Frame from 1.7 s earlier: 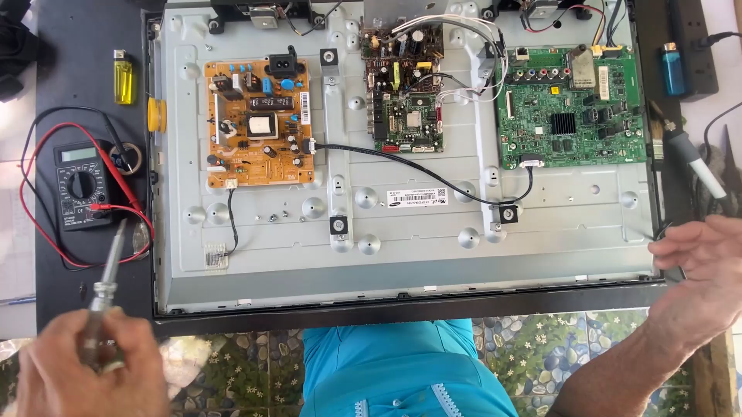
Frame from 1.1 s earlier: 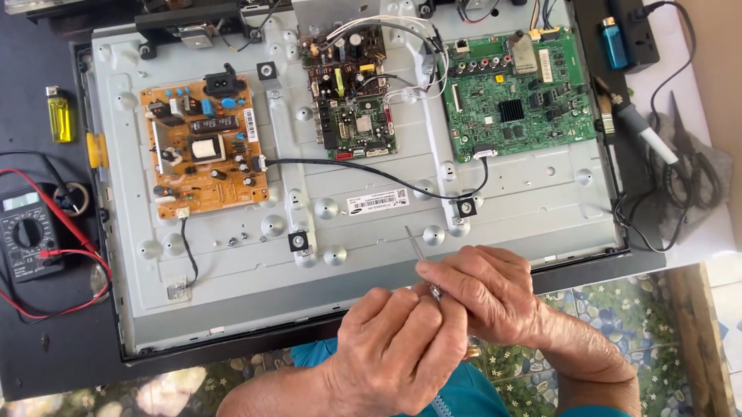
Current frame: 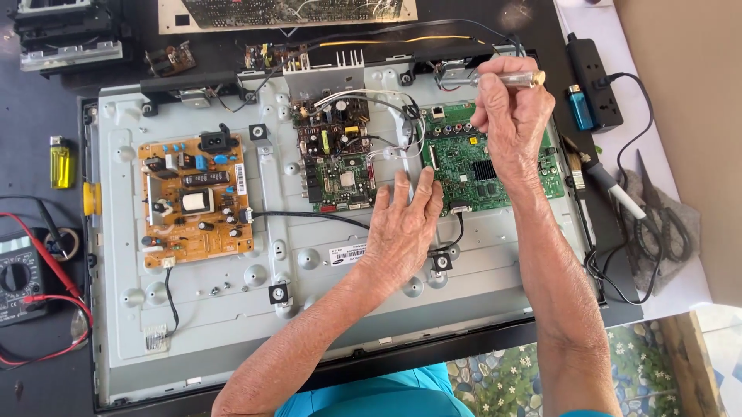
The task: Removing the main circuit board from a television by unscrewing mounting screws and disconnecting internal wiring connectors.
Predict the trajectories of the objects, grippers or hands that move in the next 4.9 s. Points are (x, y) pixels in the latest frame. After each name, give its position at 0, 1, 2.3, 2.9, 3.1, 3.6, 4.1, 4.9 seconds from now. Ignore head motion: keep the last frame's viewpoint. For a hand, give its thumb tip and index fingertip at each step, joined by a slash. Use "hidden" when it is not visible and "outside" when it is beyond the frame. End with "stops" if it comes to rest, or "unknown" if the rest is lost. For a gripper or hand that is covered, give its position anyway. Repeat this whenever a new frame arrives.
clear-handled screwdriver with brass cap: (489, 80) (482, 80) (462, 72) (470, 66) (467, 66) (457, 58) stops
left hand: (422, 223)/(436, 183) (433, 219)/(436, 184) (435, 226)/(439, 186) stops
right hand: (491, 75)/(484, 73) (484, 68)/(517, 40) (465, 67)/(478, 28) (467, 56)/(484, 21) (464, 54)/(487, 19) (446, 48)/(454, 25) (438, 51)/(455, 23) (456, 54)/(455, 35)

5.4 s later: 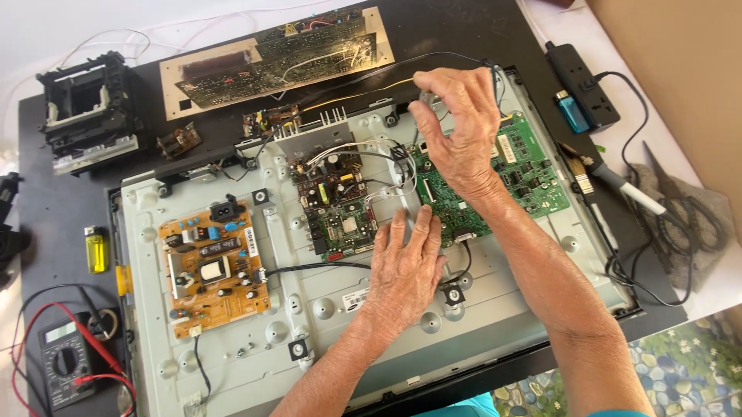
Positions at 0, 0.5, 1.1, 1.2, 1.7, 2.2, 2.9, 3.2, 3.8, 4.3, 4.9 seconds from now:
clear-handled screwdriver with brass cap: (422, 110) (426, 114) (422, 117) (425, 115) (426, 118) (419, 119) (424, 117) (429, 119) (433, 115) (431, 121) (436, 121)
right hand: (413, 99)/(419, 77) (418, 97)/(430, 82) (414, 101)/(439, 93) (423, 93)/(444, 93) (428, 88)/(439, 91) (428, 94)/(425, 88) (440, 103)/(431, 79) (445, 99)/(429, 77) (438, 104)/(430, 85) (427, 105)/(428, 88) (427, 103)/(436, 81)

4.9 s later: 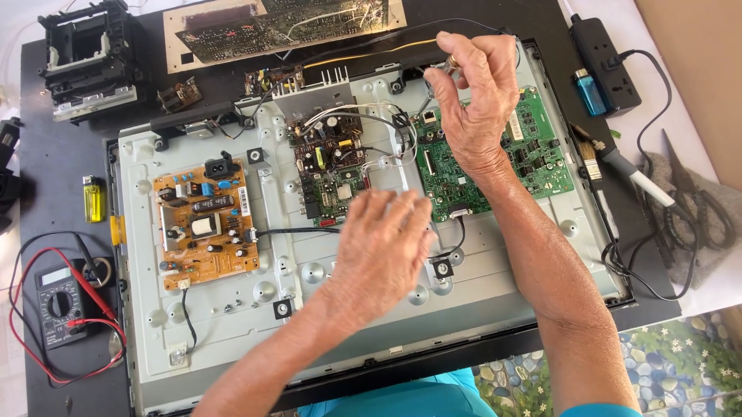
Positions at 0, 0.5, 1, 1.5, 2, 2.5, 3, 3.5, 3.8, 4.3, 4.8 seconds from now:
clear-handled screwdriver with brass cap: (438, 83) (436, 83) (437, 80) (439, 81) (442, 78) (440, 83) (447, 83) (471, 70) stops
left hand: (435, 235)/(427, 198) (405, 84)/(428, 82) (403, 95)/(413, 103) (417, 96)/(411, 107) (420, 94)/(412, 105) (425, 92)/(414, 103) (408, 102)/(409, 113) (421, 119)/(426, 104) (419, 121)/(429, 103) (421, 118)/(431, 104) (421, 119)/(424, 106)
right hand: (430, 63)/(441, 38) (449, 71)/(442, 51) (457, 60)/(448, 37) (448, 61)/(448, 52) (451, 67)/(451, 44) (439, 67)/(445, 44) (456, 72)/(455, 47) (490, 54)/(496, 32) (489, 57)/(494, 36) (487, 58)/(492, 36) (489, 50)/(502, 28)

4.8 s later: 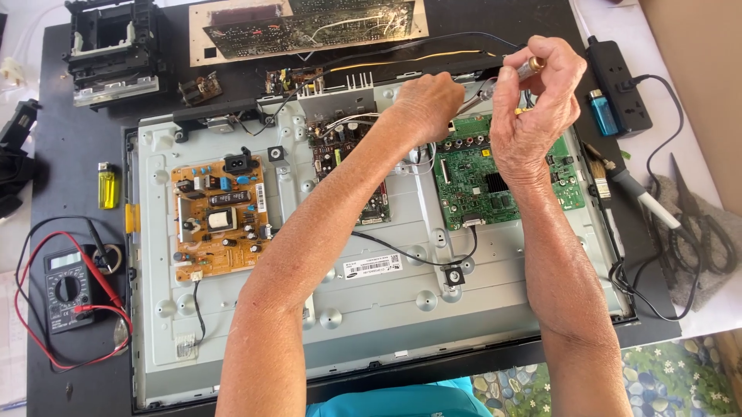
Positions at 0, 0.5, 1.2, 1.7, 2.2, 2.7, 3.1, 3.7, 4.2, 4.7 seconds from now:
clear-handled screwdriver with brass cap: (495, 85) (468, 93) (457, 97) (459, 95) (455, 93) (451, 97) (457, 92) (457, 93) (456, 93) (452, 102)
left hand: (437, 127)/(440, 114) (433, 112)/(431, 110) (424, 113)/(429, 116) (426, 116)/(425, 124) (447, 130)/(433, 122) (438, 122)/(431, 118) (448, 109)/(434, 117) (448, 112)/(437, 109) (443, 113)/(435, 109) (420, 113)/(426, 120)
right hand: (514, 65)/(530, 46) (469, 76)/(489, 64) (455, 89)/(468, 73) (461, 78)/(467, 51) (455, 77)/(467, 64) (451, 80)/(457, 67) (458, 80)/(465, 70) (457, 76)/(465, 65) (451, 83)/(465, 70) (453, 84)/(466, 73)

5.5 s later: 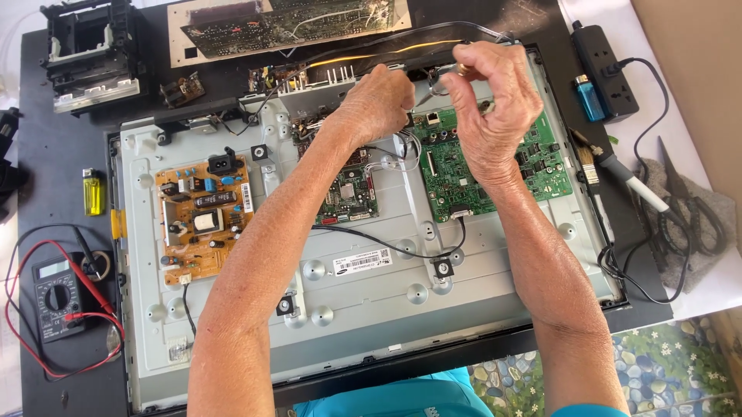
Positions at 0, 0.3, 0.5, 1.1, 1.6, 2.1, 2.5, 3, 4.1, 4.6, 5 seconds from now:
clear-handled screwdriver with brass cap: (437, 88) (433, 91) (431, 91) (441, 84) (446, 83) (465, 73) (494, 64) (506, 183) (563, 270) (492, 216) (501, 179)
left hand: (386, 118)/(405, 112) (380, 116)/(386, 125) (399, 102)/(407, 116) (400, 104)/(408, 105) (407, 103)/(411, 88) (418, 84)/(411, 73) (431, 129)/(409, 151) (398, 220)/(401, 213) (570, 271)/(527, 248) (469, 225)/(467, 218) (440, 206)/(449, 192)
right hand: (442, 69)/(458, 54) (435, 73)/(446, 61) (434, 72)/(444, 61) (447, 67)/(458, 57) (452, 65)/(464, 54) (471, 56)/(488, 42) (519, 37)/(532, 37) (530, 176)/(535, 174) (527, 304)/(592, 216) (471, 219)/(485, 204) (509, 169)/(502, 158)

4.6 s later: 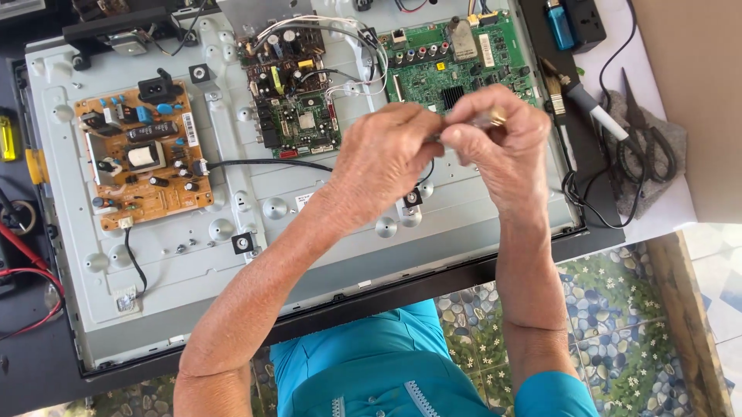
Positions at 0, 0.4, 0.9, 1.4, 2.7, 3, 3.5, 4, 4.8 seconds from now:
clear-handled screwdriver with brass cap: (461, 130) (471, 89) (458, 122) (459, 120) (429, 92) (429, 90) (431, 95) (433, 96) (455, 88)
left hand: (437, 144)/(436, 136) (408, 128)/(417, 110) (397, 131)/(411, 122) (402, 128)/(413, 122) (434, 111)/(423, 107) (425, 109)/(418, 108) (448, 116)/(441, 97) (449, 105)/(443, 91) (418, 102)/(419, 72)
right hand: (440, 131)/(454, 115) (479, 74)/(472, 66) (456, 116)/(458, 112) (459, 114)/(459, 111) (420, 82)/(462, 55) (414, 71)/(453, 62) (427, 78)/(442, 68) (420, 85)/(424, 62) (450, 74)/(446, 42)

